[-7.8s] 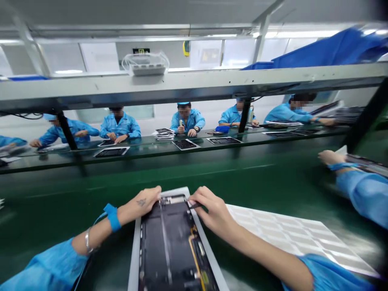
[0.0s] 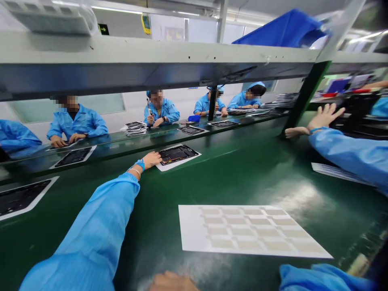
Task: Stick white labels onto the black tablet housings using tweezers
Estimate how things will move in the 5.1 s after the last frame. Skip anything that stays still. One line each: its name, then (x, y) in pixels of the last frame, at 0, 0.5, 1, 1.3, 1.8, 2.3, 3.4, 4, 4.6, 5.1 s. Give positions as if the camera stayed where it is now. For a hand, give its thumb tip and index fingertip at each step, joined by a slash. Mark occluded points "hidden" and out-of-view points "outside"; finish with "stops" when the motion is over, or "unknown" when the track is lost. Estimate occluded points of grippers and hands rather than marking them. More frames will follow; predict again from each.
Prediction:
black tablet housing on white sheet: hidden (171, 155) (165, 158) (163, 159) (131, 217) outside outside outside outside outside
black tweezers: hidden hidden hidden hidden (208, 246) (240, 237) (229, 230) (200, 223) (136, 227) (137, 229)

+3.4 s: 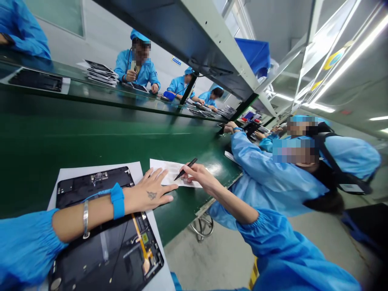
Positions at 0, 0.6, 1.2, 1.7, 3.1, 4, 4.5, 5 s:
black tablet housing on white sheet: (104, 230) (111, 242) (112, 242) (112, 243) (111, 244) (113, 243) (109, 244) (106, 244)
black tweezers: (186, 169) (180, 157) (122, 161) (124, 163) (124, 165) (116, 176) (125, 171) (136, 163)
left hand: (171, 198)/(177, 186) (108, 173)/(106, 176) (83, 186)/(96, 189) (85, 187)/(95, 190) (82, 188)/(103, 186) (85, 189)/(98, 190) (85, 187)/(99, 188) (85, 188)/(112, 183)
right hand: (182, 166)/(182, 174) (177, 152)/(173, 159) (114, 157)/(119, 168) (117, 159)/(121, 169) (116, 161)/(121, 170) (106, 178)/(103, 182) (115, 173)/(114, 177) (128, 160)/(131, 169)

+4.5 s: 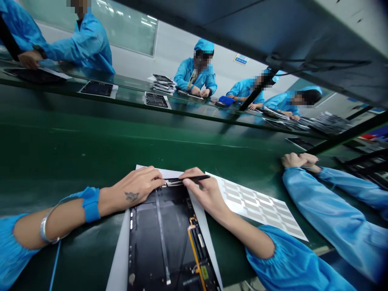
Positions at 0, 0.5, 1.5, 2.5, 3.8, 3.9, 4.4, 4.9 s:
black tablet housing on white sheet: (166, 241) (165, 238) (167, 254) (163, 256) (165, 249) (166, 246) (178, 230) (153, 144)
black tweezers: (193, 179) (200, 172) (192, 177) (183, 188) (181, 185) (188, 177) (196, 186) (210, 217)
small white label: (174, 184) (173, 183) (173, 183) (173, 183) (173, 183) (173, 183) (177, 176) (142, 101)
left hand: (155, 182)/(163, 185) (154, 182)/(173, 185) (160, 183)/(174, 182) (153, 185)/(162, 187) (156, 181)/(165, 185) (156, 180)/(165, 177) (169, 168)/(163, 171) (128, 107)/(127, 109)
right hand: (184, 177)/(180, 181) (194, 167)/(191, 175) (190, 175)/(184, 178) (180, 186)/(174, 188) (184, 183)/(170, 184) (187, 177)/(175, 178) (193, 178)/(182, 181) (204, 199)/(190, 199)

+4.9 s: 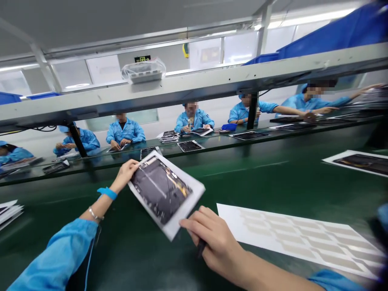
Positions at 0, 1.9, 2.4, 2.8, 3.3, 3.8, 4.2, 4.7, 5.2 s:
black tablet housing on white sheet: (161, 189) (110, 179) stops
black tweezers: (201, 247) (187, 220) (188, 204) (190, 208) (199, 246) (204, 253) stops
right hand: (195, 229)/(179, 229) (182, 225)/(180, 221) (185, 213)/(185, 206) (186, 214)/(185, 211) (186, 237)/(184, 246) (186, 241)/(182, 247) (187, 241)/(183, 248) stops

